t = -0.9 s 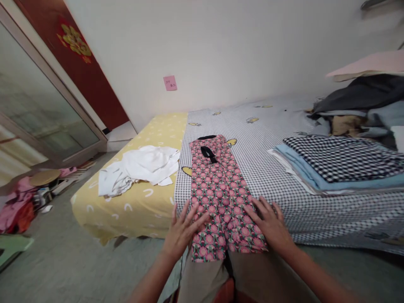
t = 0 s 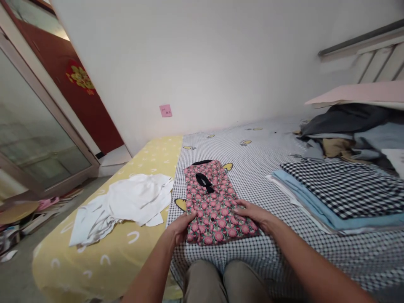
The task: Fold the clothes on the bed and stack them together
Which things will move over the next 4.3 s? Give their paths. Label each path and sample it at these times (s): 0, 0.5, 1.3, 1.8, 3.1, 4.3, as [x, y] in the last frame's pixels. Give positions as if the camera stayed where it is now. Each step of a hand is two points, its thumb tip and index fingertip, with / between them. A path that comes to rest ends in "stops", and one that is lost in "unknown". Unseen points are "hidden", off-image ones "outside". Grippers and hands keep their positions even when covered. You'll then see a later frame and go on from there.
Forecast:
pink floral shirt with black collar: [213, 205] [213, 205] [210, 202] [209, 205] [213, 204] [213, 229]
left hand: [201, 210]/[202, 210] [197, 207]/[202, 211] [194, 244]/[193, 239] [182, 239]/[183, 252] [193, 247]/[198, 223] [179, 210]/[183, 221]
right hand: [233, 209]/[230, 205] [237, 197]/[240, 185] [217, 217]/[211, 207] [217, 217]/[211, 207] [249, 238]/[238, 218] [243, 213]/[234, 210]

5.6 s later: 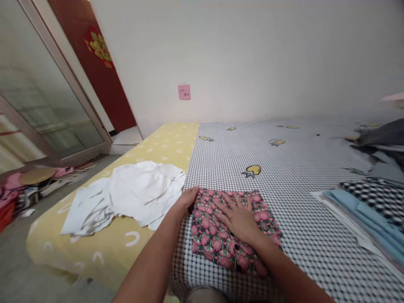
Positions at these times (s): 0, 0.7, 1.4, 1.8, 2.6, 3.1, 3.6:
left hand: [202, 184]/[202, 194] [193, 244]/[196, 262] [199, 251]/[193, 276] [192, 227]/[194, 209] [213, 211]/[210, 198] stops
right hand: [216, 215]/[213, 201] [217, 214]/[214, 200] [216, 213]/[213, 198] [216, 212]/[213, 198] [244, 213]/[243, 196] [252, 218]/[251, 200] [252, 218]/[251, 200]

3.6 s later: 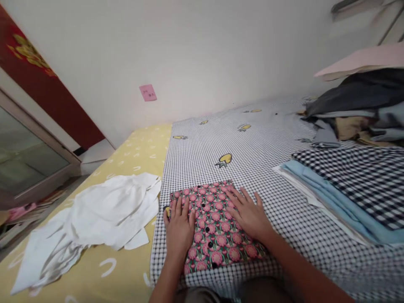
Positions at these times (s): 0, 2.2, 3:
pink floral shirt with black collar: [213, 225] [234, 232] [232, 230]
right hand: [227, 207]/[225, 190] [220, 229]/[218, 210] [301, 258]/[294, 249]

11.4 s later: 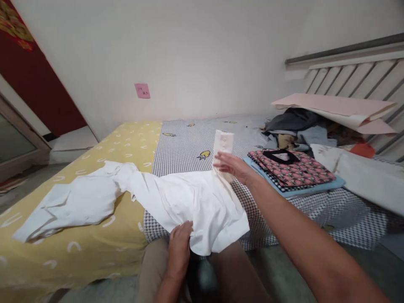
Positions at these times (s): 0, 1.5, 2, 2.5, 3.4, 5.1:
white long-sleeved blouse: [199, 206] [220, 226] [209, 209] [197, 190] [192, 196] [196, 206]
left hand: [185, 234]/[194, 229] [183, 164]/[183, 163] unknown

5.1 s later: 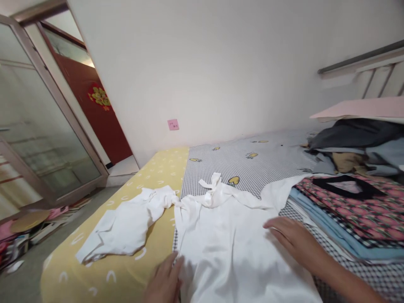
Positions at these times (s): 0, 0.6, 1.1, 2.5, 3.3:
white long-sleeved blouse: [230, 248] [226, 228] [234, 224] [229, 223] [237, 248]
left hand: [182, 266]/[191, 251] [170, 200]/[170, 201] [209, 198]/[211, 199] [203, 216]/[210, 205] [171, 208]/[167, 203]
right hand: [272, 233]/[267, 233] [256, 205]/[253, 198] [260, 200]/[257, 196] [253, 208]/[248, 200] unknown

